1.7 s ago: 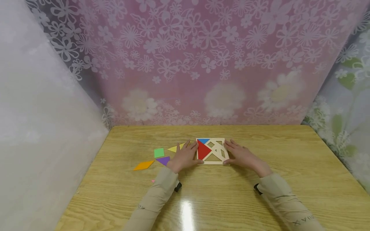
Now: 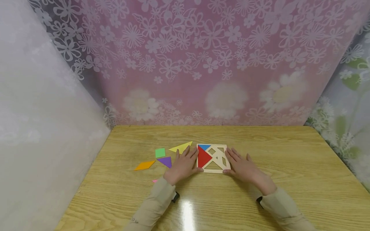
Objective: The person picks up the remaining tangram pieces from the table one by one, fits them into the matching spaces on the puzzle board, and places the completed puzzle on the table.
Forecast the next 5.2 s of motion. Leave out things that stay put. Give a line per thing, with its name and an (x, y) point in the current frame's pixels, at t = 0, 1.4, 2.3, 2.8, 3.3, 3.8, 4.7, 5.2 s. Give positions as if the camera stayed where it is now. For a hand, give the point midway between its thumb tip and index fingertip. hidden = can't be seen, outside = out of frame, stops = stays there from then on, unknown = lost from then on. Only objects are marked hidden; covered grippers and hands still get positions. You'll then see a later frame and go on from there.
wooden tangram puzzle board: (213, 158) (211, 166) (209, 172) stops
right hand: (227, 161) (227, 169) (225, 174) (225, 176) unknown

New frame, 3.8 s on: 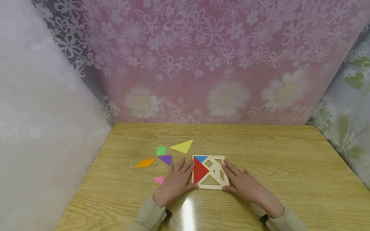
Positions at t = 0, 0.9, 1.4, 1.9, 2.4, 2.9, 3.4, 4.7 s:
large yellow triangle piece: (184, 147) (184, 147) (186, 146) (186, 146) (185, 146) (188, 147) (189, 151) (197, 160)

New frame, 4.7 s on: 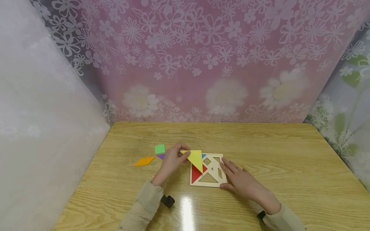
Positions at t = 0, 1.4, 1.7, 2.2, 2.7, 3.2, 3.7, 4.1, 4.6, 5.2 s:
large yellow triangle piece: (195, 158) (211, 175) (209, 177) stops
left hand: (194, 152) (208, 170) (208, 173) (207, 175) (208, 176) (211, 174) (211, 182) (202, 173) (164, 154) (152, 161)

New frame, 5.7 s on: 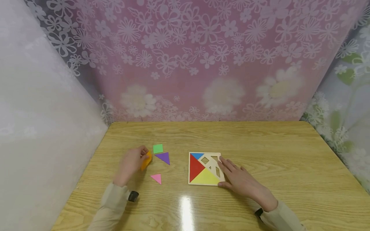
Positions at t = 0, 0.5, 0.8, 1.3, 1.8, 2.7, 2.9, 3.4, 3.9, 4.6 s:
orange parallelogram piece: (147, 160) (170, 159) (181, 160) (193, 161) (209, 164) (217, 170) stops
left hand: (153, 154) (175, 150) (185, 151) (197, 153) (210, 155) (218, 163) (219, 163) (220, 165) (217, 159) (189, 146)

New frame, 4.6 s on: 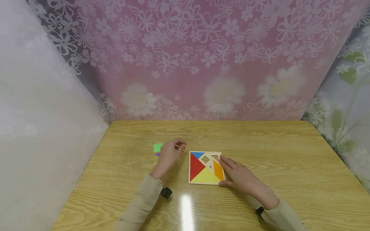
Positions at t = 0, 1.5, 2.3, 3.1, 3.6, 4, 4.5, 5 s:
green square piece: (158, 148) (159, 147) (171, 141) (199, 150) (203, 150) (206, 156) stops
left hand: (190, 145) (163, 147) (174, 139) (201, 147) (205, 146) (209, 151) (210, 156) (212, 159)

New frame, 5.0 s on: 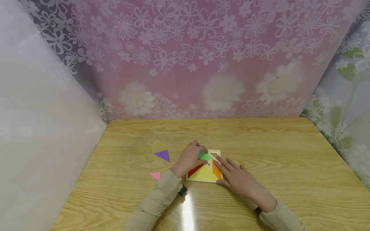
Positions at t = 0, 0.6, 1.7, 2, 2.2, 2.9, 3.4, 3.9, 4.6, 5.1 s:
small pink triangle piece: (157, 175) (157, 175) (157, 175) (157, 175) (157, 175) (156, 177) (163, 170) (173, 167) (192, 161) (205, 160)
left hand: (211, 158) (210, 159) (177, 154) (164, 172) (162, 178) (162, 176) (169, 166) (179, 161) (198, 157) (211, 155)

